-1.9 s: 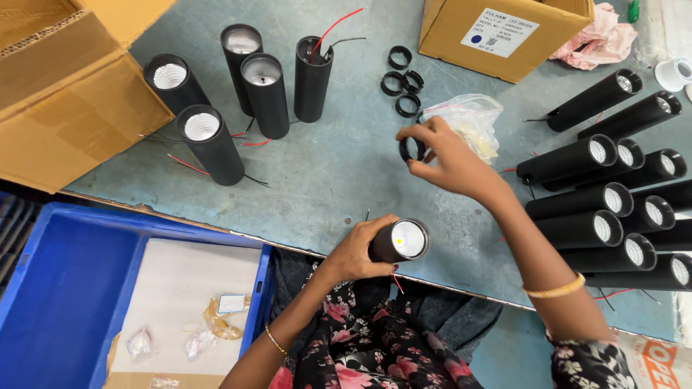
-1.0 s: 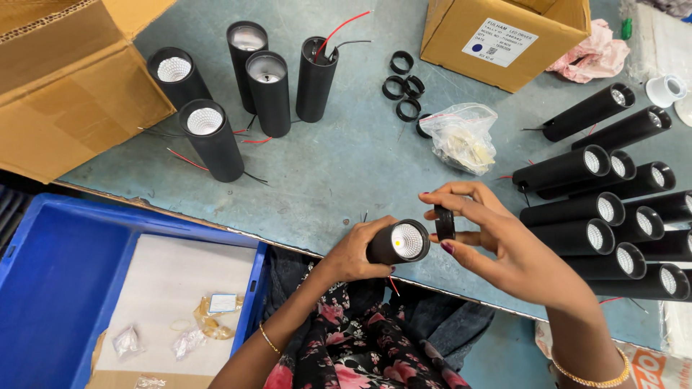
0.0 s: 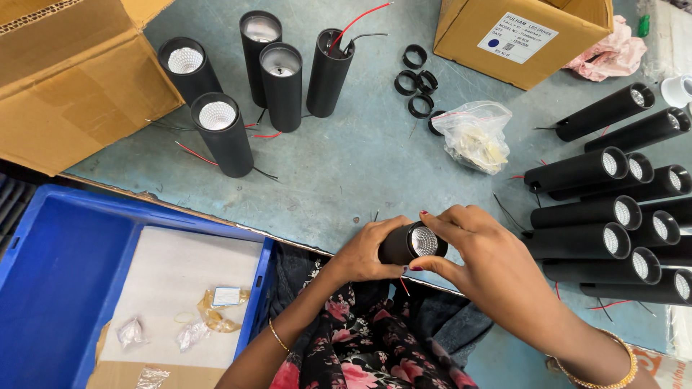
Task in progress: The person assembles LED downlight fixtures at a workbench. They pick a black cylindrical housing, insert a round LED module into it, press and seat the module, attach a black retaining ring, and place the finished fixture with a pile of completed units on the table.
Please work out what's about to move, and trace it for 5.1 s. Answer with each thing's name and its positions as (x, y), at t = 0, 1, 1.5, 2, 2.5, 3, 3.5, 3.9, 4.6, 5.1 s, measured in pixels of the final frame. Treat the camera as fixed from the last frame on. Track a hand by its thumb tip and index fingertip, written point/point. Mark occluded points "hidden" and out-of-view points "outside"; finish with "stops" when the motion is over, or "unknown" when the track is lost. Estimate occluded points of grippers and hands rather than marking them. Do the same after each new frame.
black cylindrical light housing: (404, 245) (403, 244) (404, 235) (409, 233) (409, 225) (413, 214) (412, 221) (406, 229) (401, 233) (401, 242)
black retaining ring: (428, 242) (423, 242) (425, 231) (418, 228) (414, 220) (416, 208) (414, 219) (413, 226) (404, 231) (405, 238)
left hand: (403, 274)/(414, 230) (402, 272)/(413, 224) (402, 265)/(412, 223) (426, 218)/(426, 210) (419, 224)/(427, 206) (431, 218)/(433, 201) (423, 226)/(421, 200) (420, 208)/(425, 202) (413, 246)/(410, 212) (392, 223)/(411, 211)
right hand: (415, 268)/(417, 210) (415, 267)/(415, 222) (417, 249)/(416, 210) (420, 233)/(415, 211) (434, 211)/(426, 185) (434, 198)/(428, 174) (432, 210)/(445, 185) (429, 211)/(436, 189) (429, 223)/(423, 214) (440, 227)/(419, 221)

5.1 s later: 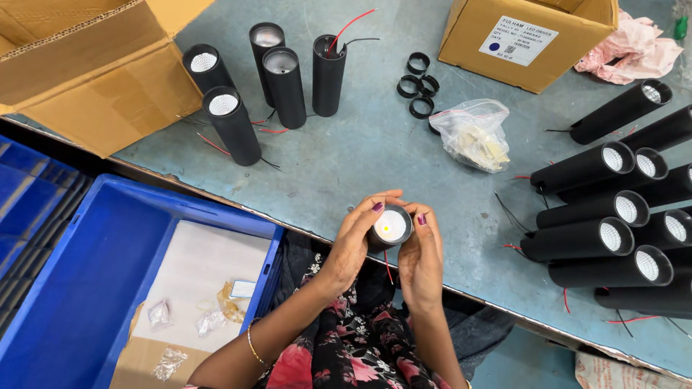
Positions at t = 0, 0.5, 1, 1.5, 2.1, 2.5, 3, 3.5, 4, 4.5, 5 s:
black cylindrical light housing: (387, 229) (388, 228) (392, 231) (386, 229) (382, 227) (407, 197) (395, 200) (399, 197) (394, 191) (393, 194) (396, 186)
black retaining ring: (390, 226) (389, 225) (393, 229) (386, 229) (383, 225) (408, 198) (393, 205) (399, 198) (396, 191) (394, 194) (400, 184)
left hand: (376, 209)/(398, 201) (397, 221)/(399, 206) (398, 228)/(384, 195) (395, 230)/(382, 194) (384, 232)/(383, 194) (402, 197)/(411, 168) (380, 196)/(384, 180) (387, 191)/(390, 179) (386, 193)/(384, 173) (383, 187)/(384, 179) (379, 166)/(388, 170)
right hand: (425, 217)/(406, 211) (412, 212)/(403, 217) (395, 206)/(392, 206) (393, 203)/(393, 202) (398, 225)/(396, 207) (424, 199)/(426, 179) (408, 208)/(415, 191) (417, 192)/(412, 184) (410, 184)/(405, 182) (409, 190)/(405, 177) (391, 209)/(412, 166)

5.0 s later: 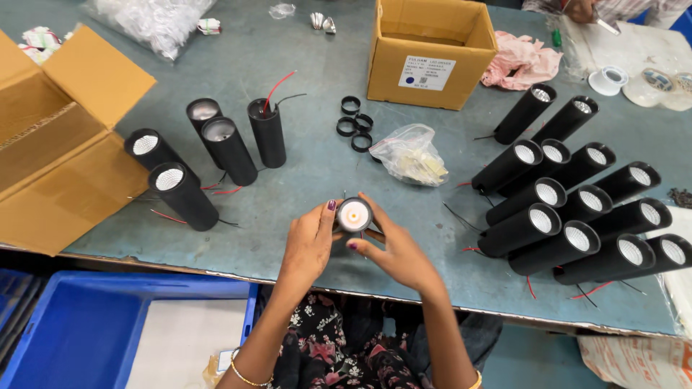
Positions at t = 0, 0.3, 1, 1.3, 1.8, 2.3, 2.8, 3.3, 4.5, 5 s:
black cylindrical light housing: (353, 217) (359, 218) (392, 253) (473, 304) outside (683, 252) (681, 235) (681, 235) (681, 235) hidden
black retaining ring: (355, 215) (362, 216) (395, 257) (493, 317) outside outside outside hidden hidden hidden
small labelled cardboard box: (429, 54) (429, 54) (429, 54) (429, 54) (429, 54) (429, 54) (429, 54) (425, 47) (444, 98) (445, 89)
left hand: (331, 203)/(342, 204) (337, 219)/(341, 206) (371, 261)/(375, 238) (350, 265)/(354, 246) (300, 260)/(302, 248) (304, 256)/(309, 246) (302, 246)/(310, 238) (309, 242)/(311, 234) (305, 245)/(308, 237) (310, 240)/(310, 233)
right hand: (352, 240)/(362, 196) (349, 235)/(365, 201) (385, 268)/(399, 229) (457, 314)/(490, 280) (681, 294)/outside (649, 266)/(686, 248) outside (427, 38)/(432, 32) (431, 118)/(446, 99) (445, 92)/(461, 92)

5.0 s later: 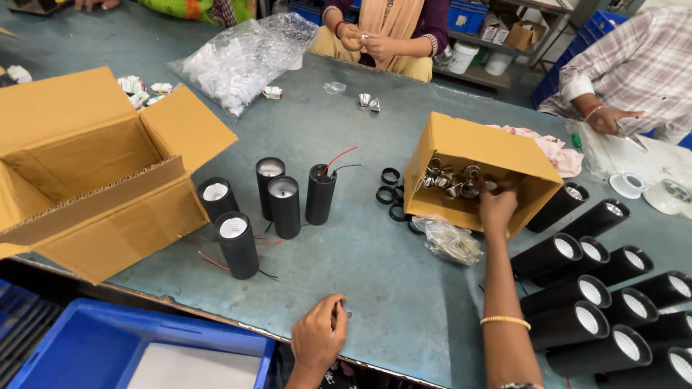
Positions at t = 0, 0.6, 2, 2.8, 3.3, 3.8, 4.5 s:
black cylindrical light housing: (284, 207) (284, 207) (284, 207) (373, 303) (421, 383) stops
small labelled cardboard box: (480, 176) (478, 173) (474, 194) stops
silver reflector cup: hidden (474, 221) (436, 296) (451, 360) (491, 381) (439, 372) (436, 374)
left hand: (340, 306)/(341, 298) (340, 306)/(341, 300) (315, 248)/(292, 225) (387, 324)/(369, 278) outside/(420, 353) outside/(422, 355) outside/(425, 356)
right hand: (478, 178)/(493, 180) (469, 211)/(466, 219) (445, 279)/(433, 275) (439, 365)/(456, 347) outside/(492, 356) outside/(436, 348) outside/(433, 359)

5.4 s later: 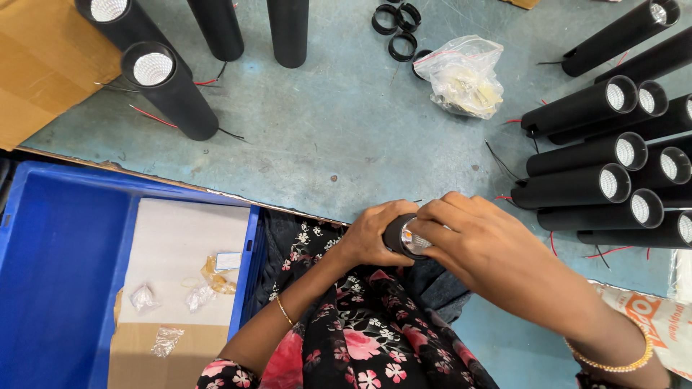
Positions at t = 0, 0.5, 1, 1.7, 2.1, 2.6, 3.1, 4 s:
right hand: (428, 261)/(411, 234) (432, 259)/(417, 234) (429, 260)/(419, 235) (426, 253)/(412, 226) (432, 253)/(419, 230) (433, 254)/(417, 230) (431, 256)/(413, 235) (433, 225)/(430, 193)

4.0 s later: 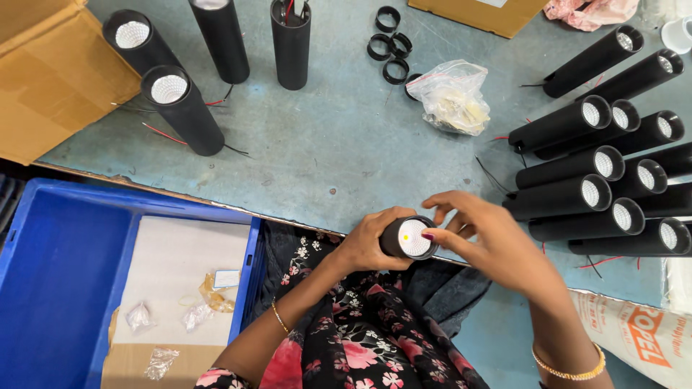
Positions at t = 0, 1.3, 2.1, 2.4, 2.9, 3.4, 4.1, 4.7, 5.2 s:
black cylindrical light housing: (408, 238) (400, 240) (412, 229) (411, 227) (404, 213) (408, 237) (411, 253) (405, 233) (404, 231)
silver reflector cup: (414, 238) (411, 240) (417, 228) (414, 227) (415, 233) (415, 238) (417, 255) (408, 233) (409, 230)
left hand: (410, 263)/(414, 216) (410, 267)/(415, 218) (395, 262)/(408, 206) (408, 225)/(403, 199) (465, 287)/(481, 263) outside (413, 284)/(406, 205) (408, 260)/(412, 217) (411, 256)/(412, 214)
right hand: (429, 234)/(425, 204) (435, 261)/(414, 230) (397, 250)/(420, 204) (397, 253)/(412, 206) (380, 251)/(387, 218) (381, 258)/(388, 222) (384, 269)/(398, 231) (443, 272)/(437, 236) (406, 273)/(420, 230)

